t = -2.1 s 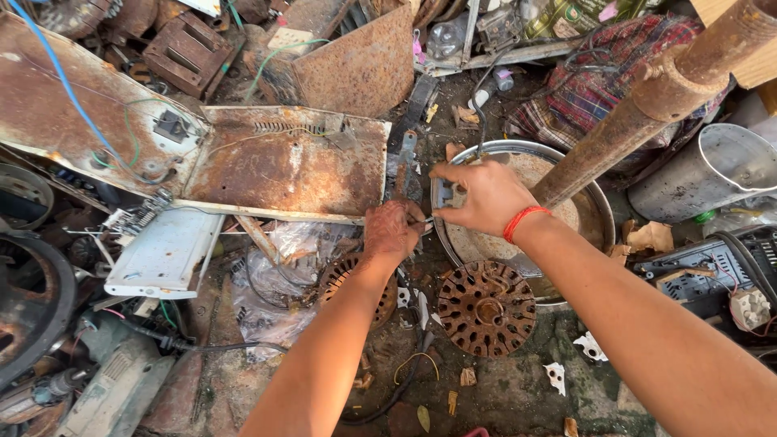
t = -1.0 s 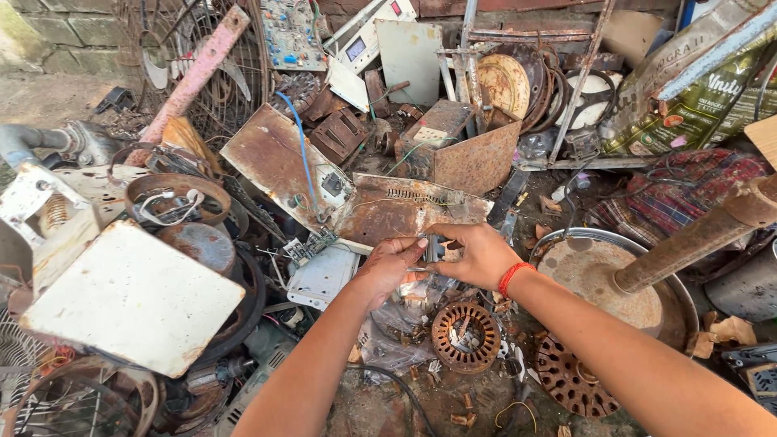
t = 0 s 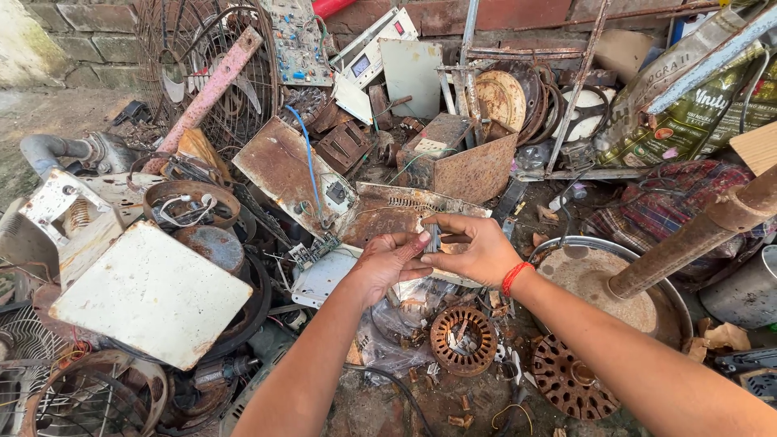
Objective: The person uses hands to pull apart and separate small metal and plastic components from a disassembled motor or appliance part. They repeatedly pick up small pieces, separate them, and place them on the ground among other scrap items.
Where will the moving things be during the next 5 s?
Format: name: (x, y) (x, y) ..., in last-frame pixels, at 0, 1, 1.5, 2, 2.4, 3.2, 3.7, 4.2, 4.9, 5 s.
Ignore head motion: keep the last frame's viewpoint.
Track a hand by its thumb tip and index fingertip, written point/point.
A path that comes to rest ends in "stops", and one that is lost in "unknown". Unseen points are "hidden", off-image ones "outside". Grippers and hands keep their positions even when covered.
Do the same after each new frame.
stack of grey metal laminations: (432, 238) (425, 247) (425, 244) (439, 247) (480, 287) (486, 318) (481, 304) (438, 291) (437, 274) (438, 272)
left hand: (427, 236)/(429, 243) (427, 240)/(430, 242) (424, 236)/(430, 237) (442, 243)/(441, 243) (459, 296)/(445, 291) (418, 318)/(415, 308) (437, 311)/(427, 300) (431, 288)/(426, 293) (435, 272)/(429, 271) (438, 269)/(431, 268)
right hand: (427, 262)/(425, 221) (424, 273)/(415, 223) (422, 272)/(415, 224) (436, 272)/(435, 226) (481, 310)/(479, 275) (479, 339)/(488, 304) (473, 321)/(485, 287) (433, 308)/(437, 268) (429, 300)/(434, 255) (431, 297)/(436, 252)

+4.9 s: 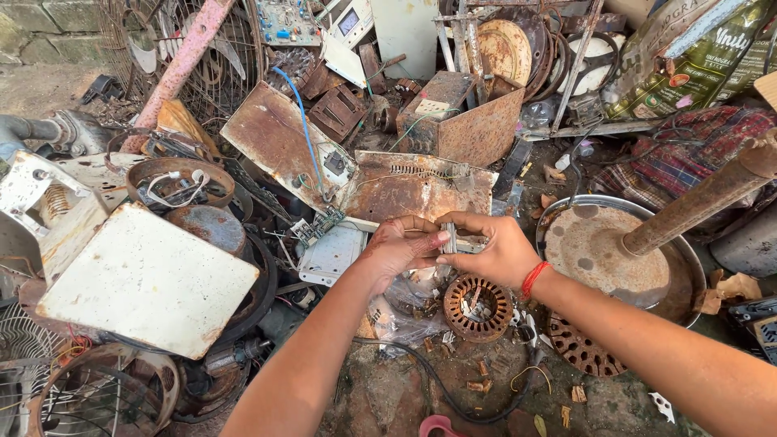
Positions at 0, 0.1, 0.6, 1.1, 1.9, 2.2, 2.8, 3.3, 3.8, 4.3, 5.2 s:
stack of grey metal laminations: (448, 238) (449, 236) (461, 236) (494, 279) (495, 274) (494, 268) (494, 261) stops
left hand: (446, 236)/(438, 236) (449, 233)/(439, 233) (465, 236)/(446, 227) (460, 303)/(455, 299) (464, 302)/(464, 308) (467, 301)/(467, 306) (473, 297)/(474, 298) (470, 295)/(464, 285) (448, 296)/(436, 288) (446, 310)/(427, 305) (456, 316)/(446, 306)
right hand: (442, 265)/(443, 219) (444, 262)/(445, 216) (456, 264)/(452, 217) (494, 299)/(483, 262) (501, 291)/(489, 259) (497, 285)/(486, 253) (497, 279)/(492, 248) (494, 276)/(494, 241) (493, 277)/(492, 238) (490, 280)/(488, 244) (494, 281)/(489, 245)

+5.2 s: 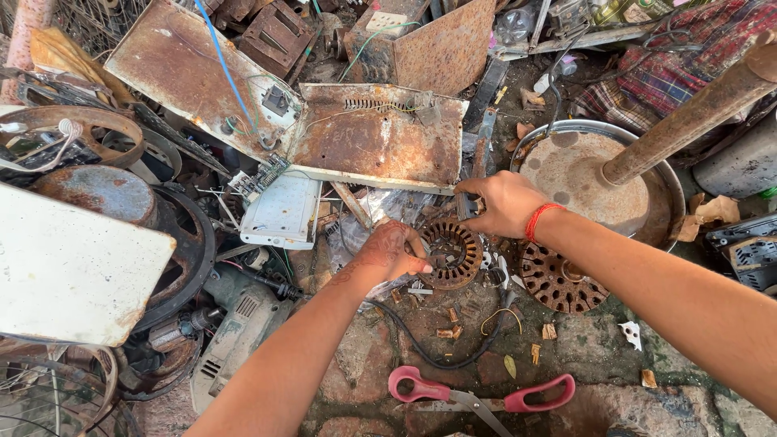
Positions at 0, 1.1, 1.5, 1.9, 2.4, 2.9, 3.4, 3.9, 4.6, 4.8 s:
stack of grey metal laminations: (464, 205) (450, 205) (446, 194) (444, 213) (455, 209) (455, 209) (451, 225) (455, 213) (459, 208) (457, 206)
left hand: (426, 269)/(416, 258) (446, 203)/(442, 214) (446, 190)/(434, 196) (417, 239)/(402, 229) (420, 257)/(403, 238) (417, 257)/(406, 244) (435, 243)/(422, 238) (447, 219)/(442, 218) (450, 205)/(447, 210) (451, 201)/(445, 204)
right hand: (467, 229)/(461, 189) (447, 230)/(445, 192) (443, 220)/(435, 173) (442, 238)/(442, 190) (455, 233)/(456, 187) (455, 234)/(451, 189) (457, 247)/(450, 205) (454, 237)/(455, 194) (455, 232)/(452, 192) (452, 230)/(445, 191)

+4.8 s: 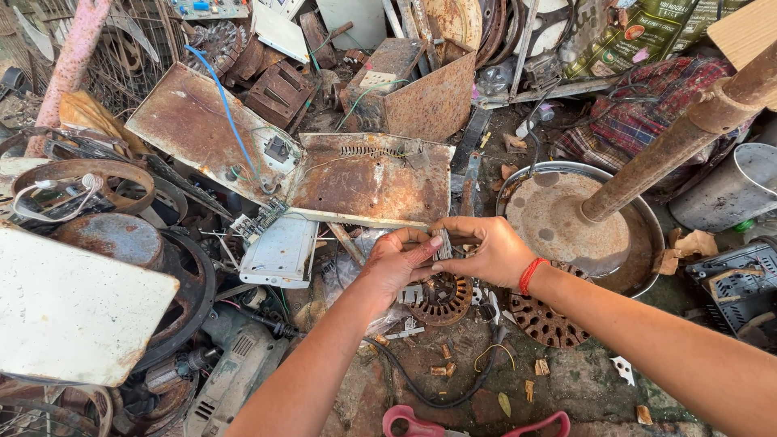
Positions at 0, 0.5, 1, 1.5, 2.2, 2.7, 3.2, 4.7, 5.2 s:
stack of grey metal laminations: (442, 245) (441, 246) (439, 251) (442, 247) (452, 241) (447, 245) (442, 236) (452, 261) (444, 257)
left hand: (436, 241)/(432, 243) (440, 242)/(431, 242) (438, 248)/(423, 239) (441, 242)/(427, 237) (456, 232)/(431, 228) (456, 241)/(429, 224) (445, 228)/(429, 215) (410, 303)/(393, 279) (435, 260)/(432, 265)
right hand: (437, 268)/(430, 232) (440, 271)/(431, 223) (440, 282)/(428, 230) (440, 272)/(430, 226) (450, 266)/(435, 227) (446, 275)/(432, 227) (440, 263)/(430, 220) (450, 284)/(437, 245) (440, 281)/(442, 237)

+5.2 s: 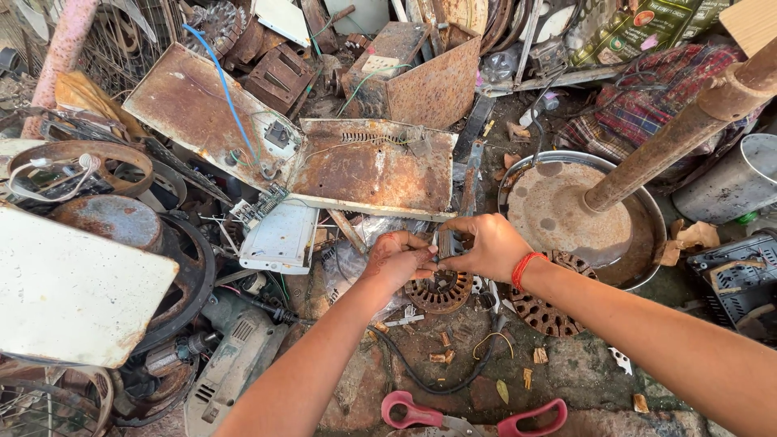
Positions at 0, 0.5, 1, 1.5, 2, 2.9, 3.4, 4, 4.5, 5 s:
stack of grey metal laminations: (444, 244) (448, 231) (444, 223) (440, 236) (445, 238) (446, 250) (448, 239) (441, 217) stops
left hand: (435, 248)/(432, 252) (440, 221)/(436, 233) (440, 212)/(430, 212) (397, 271)/(404, 253) (410, 292)/(406, 264) (433, 253)/(434, 251) (441, 228)/(439, 238) (443, 205)/(429, 202) (438, 205)/(430, 184) (445, 213)/(437, 180)
right hand: (440, 268)/(443, 224) (441, 252)/(435, 216) (437, 248)/(432, 207) (436, 261)/(438, 218) (442, 260)/(444, 220) (442, 272)/(441, 232) (444, 261)/(437, 225) (435, 243)/(427, 194) (430, 243)/(423, 197) (430, 248)/(424, 198)

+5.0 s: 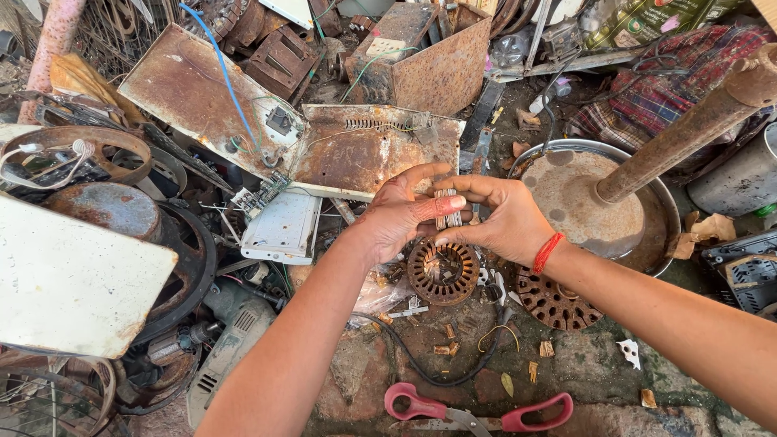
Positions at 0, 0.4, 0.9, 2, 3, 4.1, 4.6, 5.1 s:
left hand: (457, 203)/(448, 168) (459, 204)/(442, 164) (460, 204)/(450, 171) (469, 219)/(461, 181) (456, 190)/(454, 168) (457, 205)/(448, 170) (454, 202)/(440, 166) (455, 200)/(445, 163)
right hand: (440, 239)/(434, 187) (438, 240)/(432, 192) (442, 235)/(432, 191) (447, 235)/(435, 185) (445, 235)/(435, 183) (442, 239)/(434, 188) (437, 237)/(428, 171) (440, 235)/(430, 184)

